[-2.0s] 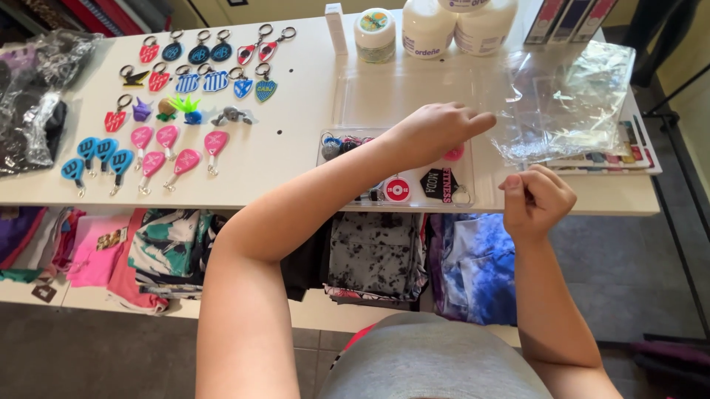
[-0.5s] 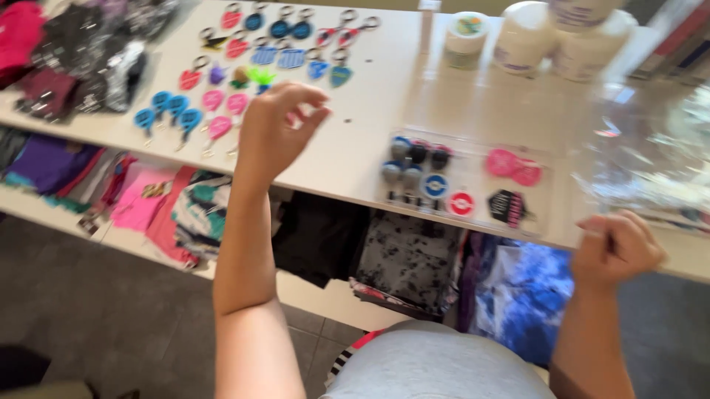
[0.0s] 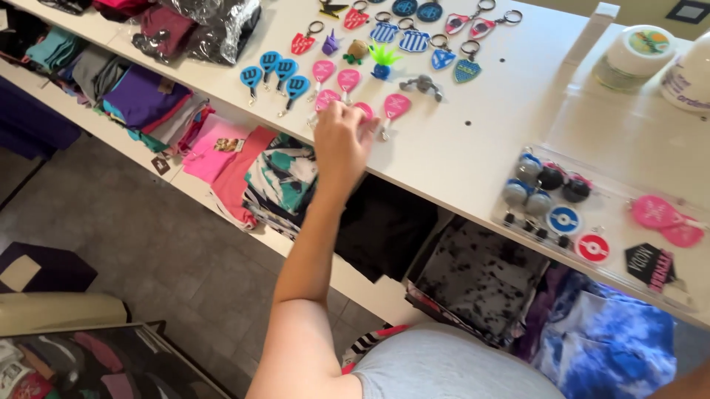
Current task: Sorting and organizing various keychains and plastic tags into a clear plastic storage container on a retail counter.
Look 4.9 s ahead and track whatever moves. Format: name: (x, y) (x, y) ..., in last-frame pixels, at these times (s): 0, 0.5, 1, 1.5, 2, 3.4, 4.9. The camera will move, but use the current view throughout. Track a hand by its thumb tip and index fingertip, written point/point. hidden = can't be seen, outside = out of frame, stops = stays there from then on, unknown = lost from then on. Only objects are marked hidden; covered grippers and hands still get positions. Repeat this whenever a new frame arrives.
pink paddle keychain: (395, 107) (398, 119) (684, 228) (701, 235) (694, 233) (687, 223) (499, 297)
pink paddle keychain: (681, 231) (681, 231) (681, 231) (681, 231) (681, 231) (681, 231) (688, 249)
pink paddle keychain: (651, 213) (651, 213) (651, 213) (651, 213) (651, 213) hidden (672, 242)
left hand: (378, 121)/(364, 123) (378, 135)/(376, 131) (646, 213)/(631, 215) (669, 213)/(654, 218) (666, 219)/(673, 222) (656, 204)/(658, 213) (483, 299)/(485, 291)

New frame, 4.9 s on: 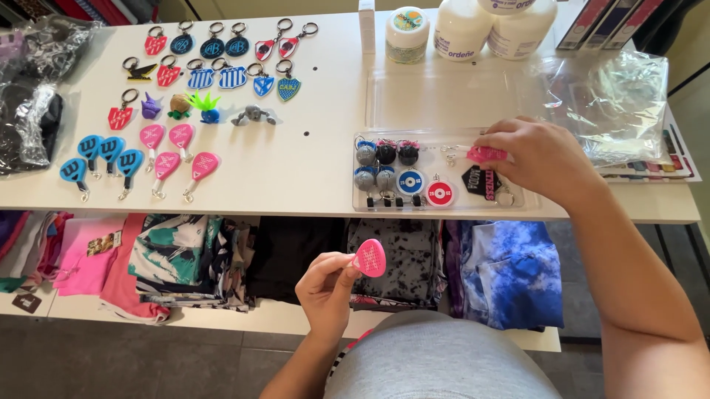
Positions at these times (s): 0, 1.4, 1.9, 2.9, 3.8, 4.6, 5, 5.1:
pink paddle keychain: (369, 258) (367, 259) (370, 258) (490, 141) stops
left hand: (354, 267)/(354, 260) (350, 270)/(348, 261) (355, 269)/(351, 259) (474, 134)/(477, 133) (462, 140)/(463, 132) (472, 138)/(467, 127) stops
right hand: (480, 162)/(476, 149) (502, 146)/(466, 159) (511, 138)/(471, 149) (499, 161)/(499, 137) (487, 155)/(494, 138) (484, 153)/(492, 132) stops

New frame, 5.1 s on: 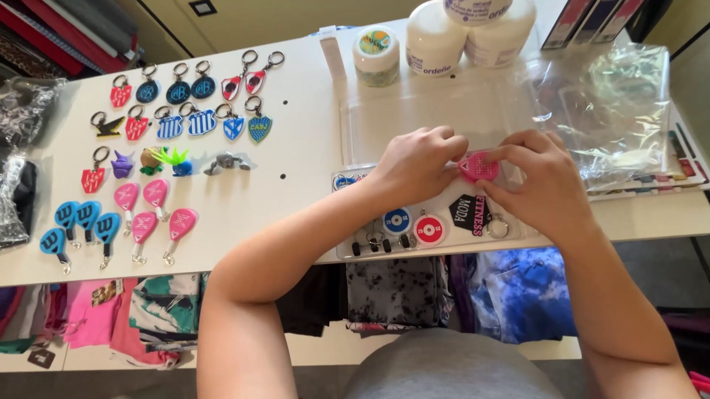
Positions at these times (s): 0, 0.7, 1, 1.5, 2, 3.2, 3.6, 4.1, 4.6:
pink paddle keychain: (181, 224) (181, 224) (181, 224) (181, 224) (270, 301) (374, 352) (370, 352) (444, 333) (469, 325)
left hand: (462, 168)/(452, 158) (309, 110)/(306, 112) (97, 258)/(105, 253) (181, 255)/(159, 258) (243, 354)/(255, 351) (305, 397)/(317, 397) (336, 370)/(330, 371) (399, 367)/(399, 363) (443, 353)/(434, 338)
right hand: (479, 182)/(486, 157) (540, 160)/(530, 173) (553, 145)/(539, 149) unknown

